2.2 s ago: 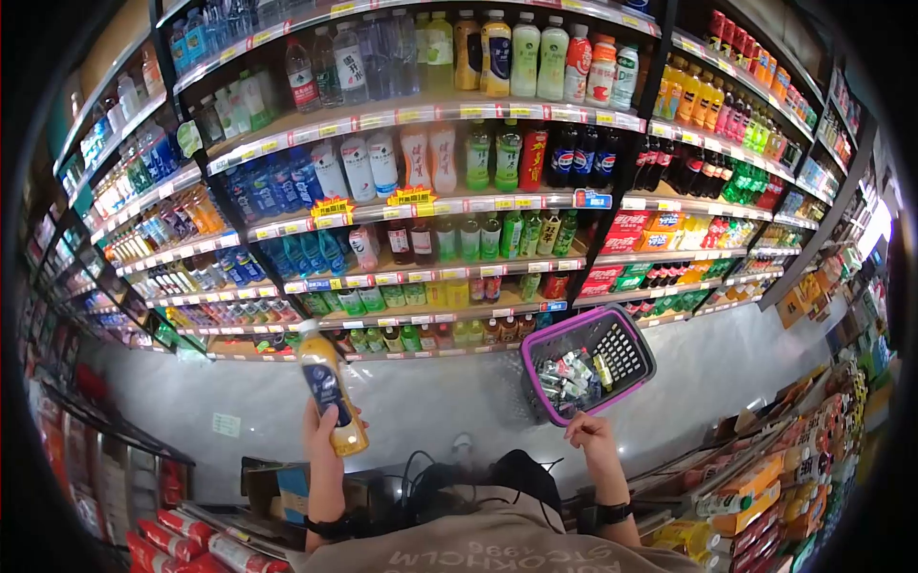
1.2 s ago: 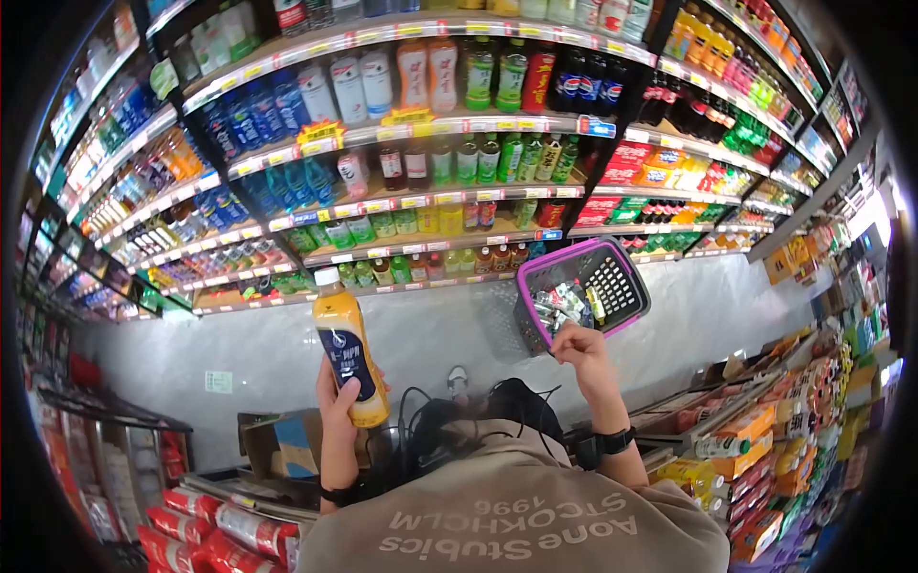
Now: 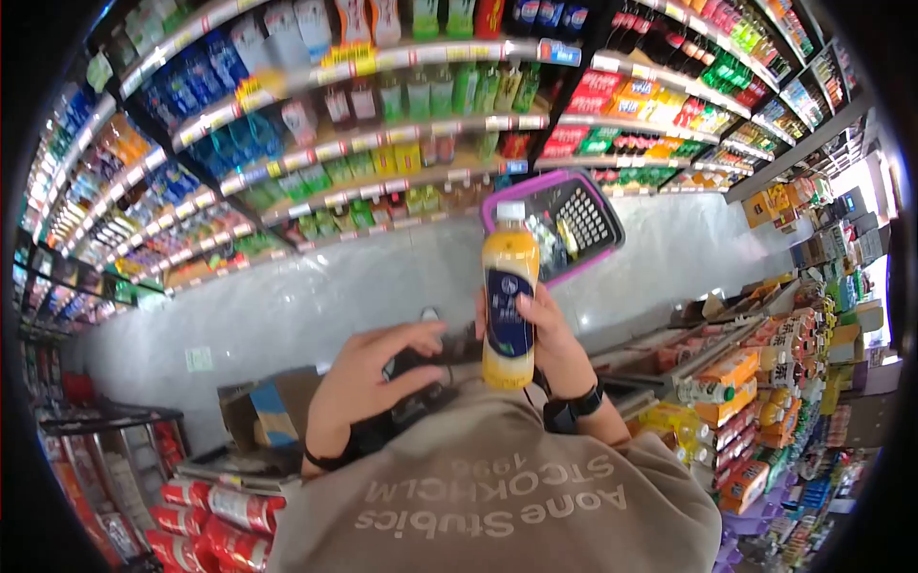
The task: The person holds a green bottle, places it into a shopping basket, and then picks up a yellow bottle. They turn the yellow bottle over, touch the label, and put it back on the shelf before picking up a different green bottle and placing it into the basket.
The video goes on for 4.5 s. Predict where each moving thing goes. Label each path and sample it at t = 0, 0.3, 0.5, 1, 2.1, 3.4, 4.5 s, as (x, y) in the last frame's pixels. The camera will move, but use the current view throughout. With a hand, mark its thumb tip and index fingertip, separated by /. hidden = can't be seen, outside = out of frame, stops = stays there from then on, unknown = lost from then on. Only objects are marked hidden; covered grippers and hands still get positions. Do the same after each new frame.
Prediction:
yellow milk tea bottle with navy label: (509, 298) (506, 303) (496, 309) (483, 316) (489, 316) (488, 318) (494, 313)
left hand: (436, 378)/(443, 326) (447, 380)/(458, 332) (457, 389)/(468, 343) (464, 397)/(478, 344) (466, 386)/(477, 338) (344, 391)/(318, 379) (363, 365)/(339, 357)
right hand: (526, 298)/(490, 283) (524, 300)/(487, 283) (513, 306)/(476, 289) (502, 306)/(464, 297) (509, 307)/(470, 301) (512, 310)/(468, 295) (518, 306)/(476, 295)

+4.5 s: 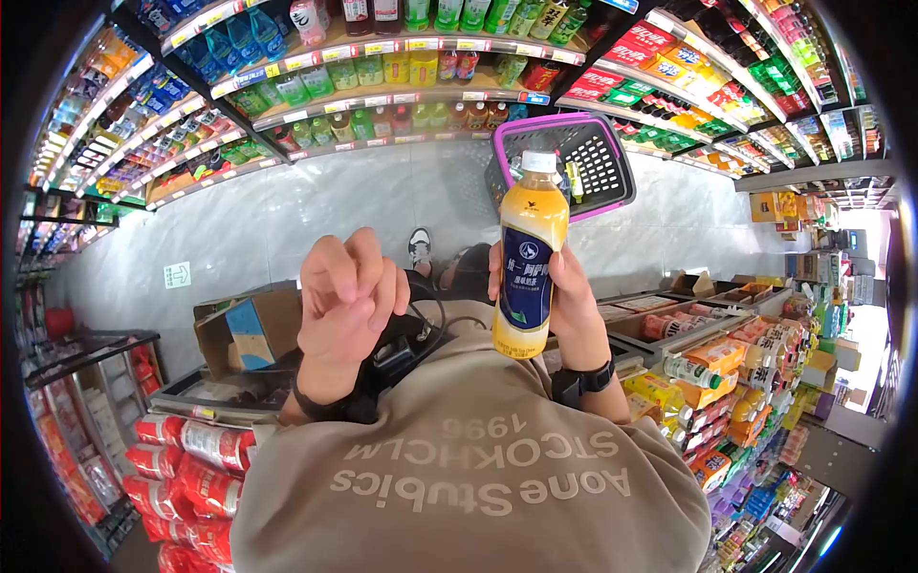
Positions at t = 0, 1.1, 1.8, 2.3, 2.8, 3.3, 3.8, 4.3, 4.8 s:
yellow milk tea bottle with navy label: (529, 258) (516, 238) (452, 228) (399, 199) (368, 208) (385, 210) (368, 218) (362, 209) (385, 207)
left hand: (369, 314)/(336, 300) (436, 320)/(432, 306) (447, 312)/(447, 227) (386, 291)/(403, 216) (361, 319)/(389, 226) (374, 323)/(410, 232) (352, 327)/(392, 237) (347, 315)/(388, 230) (376, 313)/(400, 222)
right hand: (563, 256)/(506, 231) (560, 205)/(502, 199) (566, 240)/(499, 188) (550, 277)/(542, 219) (565, 277)/(571, 242) (582, 291)/(601, 252) (592, 287)/(602, 240) (609, 276)/(618, 251) (607, 250)/(615, 254)

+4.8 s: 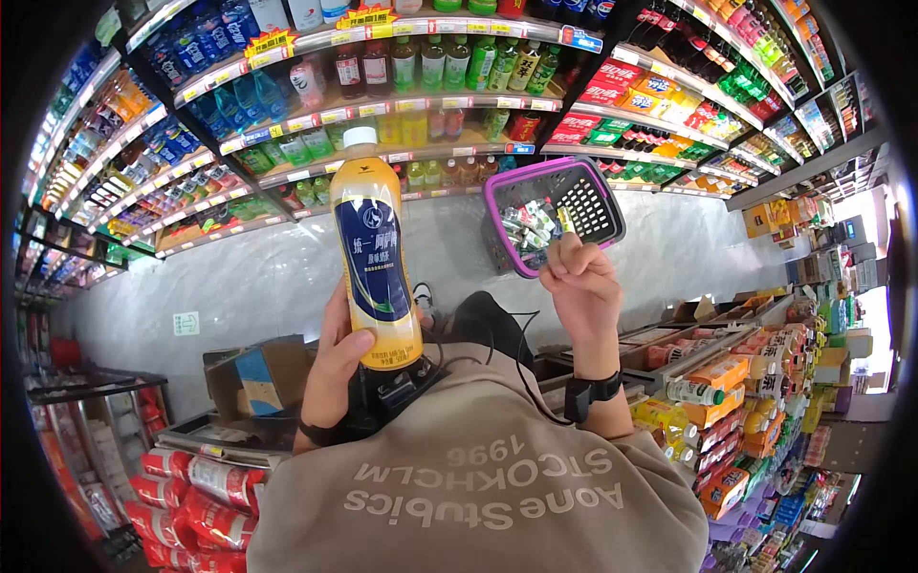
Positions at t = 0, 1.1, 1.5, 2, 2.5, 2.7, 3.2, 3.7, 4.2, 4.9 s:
yellow milk tea bottle with navy label: (374, 251) (385, 262) (394, 266) (401, 265) (442, 256) (444, 257) (442, 258) (437, 262) (444, 273) (458, 287)
left hand: (368, 336)/(389, 264) (379, 356)/(392, 269) (376, 363)/(397, 273) (378, 364)/(400, 270) (426, 365)/(409, 249) (432, 371)/(410, 250) (434, 374)/(410, 254) (429, 375)/(405, 258) (434, 397)/(417, 274) (437, 397)/(447, 300)
right hand: (573, 275)/(580, 278) (538, 290)/(548, 285) (544, 307)/(558, 303) (540, 343)/(524, 319) (485, 348)/(457, 267) (467, 343)/(440, 270) (465, 351)/(441, 275) (460, 355)/(439, 276) (464, 365)/(439, 282) (459, 370)/(433, 305)

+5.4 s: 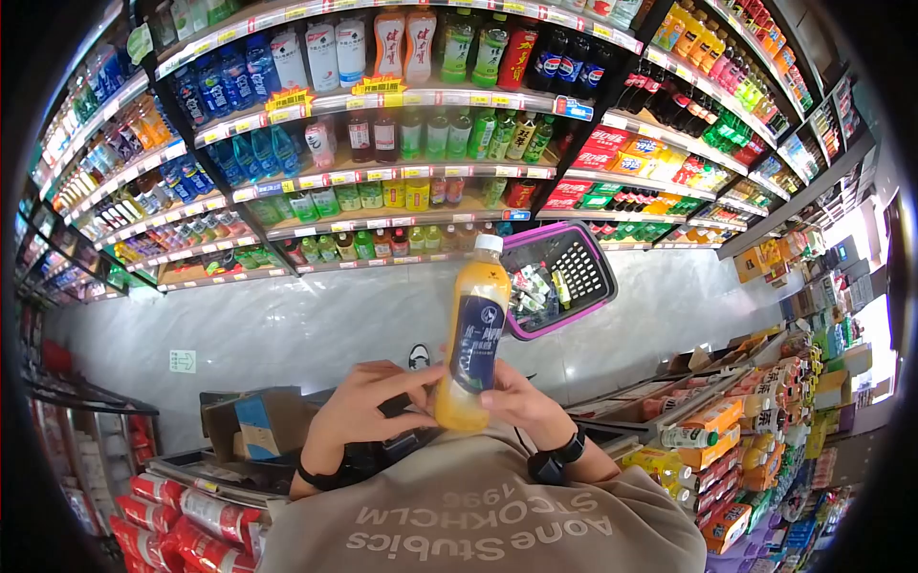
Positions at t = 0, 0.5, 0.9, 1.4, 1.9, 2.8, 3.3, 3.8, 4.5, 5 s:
yellow milk tea bottle with navy label: (475, 334) (475, 331) (470, 329) (468, 332) (459, 335) (454, 337) (446, 345) (452, 350) (451, 351) (440, 348)
left hand: (435, 425)/(446, 374) (427, 416)/(427, 403) (422, 414)/(420, 402) (418, 415)/(419, 406) (422, 425)/(413, 418) (427, 430)/(418, 427) (426, 434)/(432, 428) stops
right hand: (480, 402)/(446, 352) (483, 390)/(444, 343) (480, 383)/(439, 341) (477, 386)/(438, 344) (470, 395)/(430, 349) (461, 400)/(429, 356) (453, 409)/(429, 363) (459, 419)/(436, 368) (457, 418)/(434, 367) (451, 412)/(427, 361)

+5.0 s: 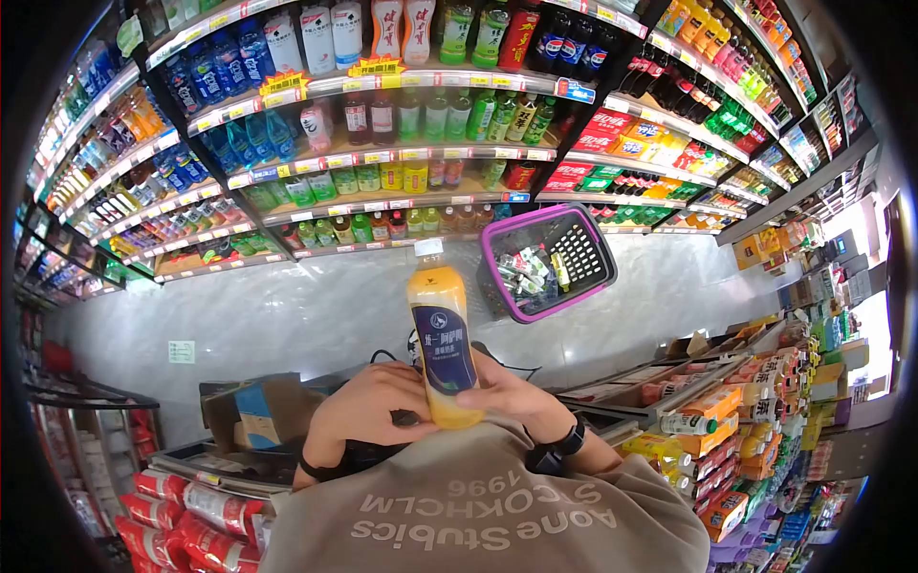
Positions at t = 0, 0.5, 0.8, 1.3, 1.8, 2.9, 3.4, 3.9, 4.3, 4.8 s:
yellow milk tea bottle with navy label: (443, 335) (429, 335) (423, 336) (409, 341) (424, 332) (438, 327) (424, 325) (381, 309) (331, 308) (434, 321)
left hand: (432, 428)/(434, 420) (420, 422)/(425, 414) (419, 427)/(422, 418) (423, 437)/(420, 421) (408, 427)/(403, 407) (405, 415)/(411, 409) (401, 364)/(401, 325) (373, 326)/(372, 293) (310, 328)/(334, 294) (420, 441)/(399, 322)
right hand: (455, 401)/(429, 348) (440, 399)/(419, 346) (436, 400)/(412, 349) (429, 398)/(398, 360) (430, 390)/(409, 352) (450, 377)/(424, 353) (441, 388)/(414, 336) (441, 403)/(405, 360) (450, 381)/(419, 354) (511, 361)/(445, 292)

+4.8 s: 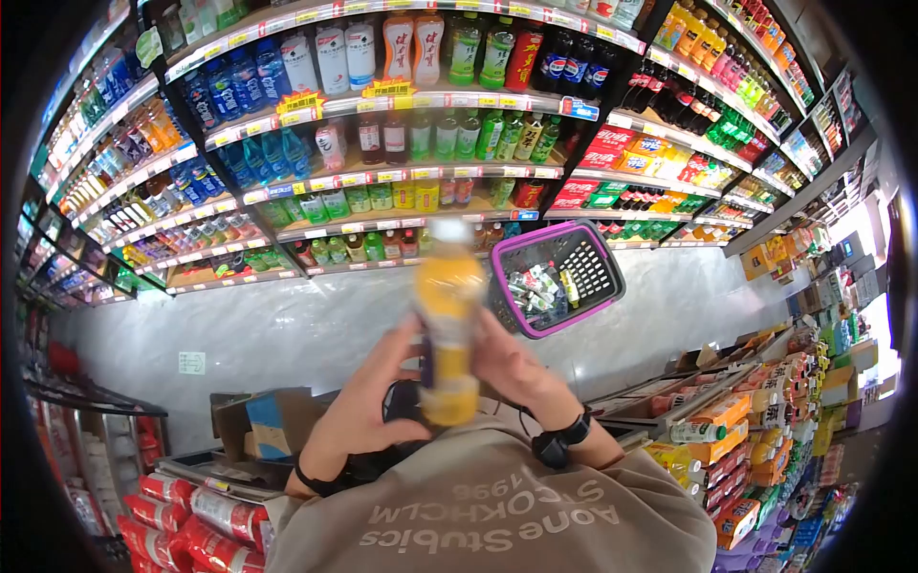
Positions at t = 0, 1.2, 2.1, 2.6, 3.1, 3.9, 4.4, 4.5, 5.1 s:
yellow milk tea bottle with navy label: (449, 324) (473, 322) (542, 291) (559, 298) (551, 291) (514, 265) (483, 262) (488, 272) (481, 279)
left hand: (436, 434)/(416, 324) (442, 409)/(456, 366) (508, 374)/(532, 340) (524, 378)/(550, 330) (522, 373)/(523, 302) (523, 348)/(514, 303) (470, 385)/(501, 311) (482, 393)/(501, 321) (470, 404)/(495, 337)
right hand: (521, 360)/(459, 299) (522, 332)/(460, 307) (603, 286)/(502, 273) (626, 293)/(526, 282) (630, 303)/(549, 285) (640, 348)/(568, 287) (609, 334)/(612, 316) (605, 334)/(609, 315) (594, 338)/(591, 326)

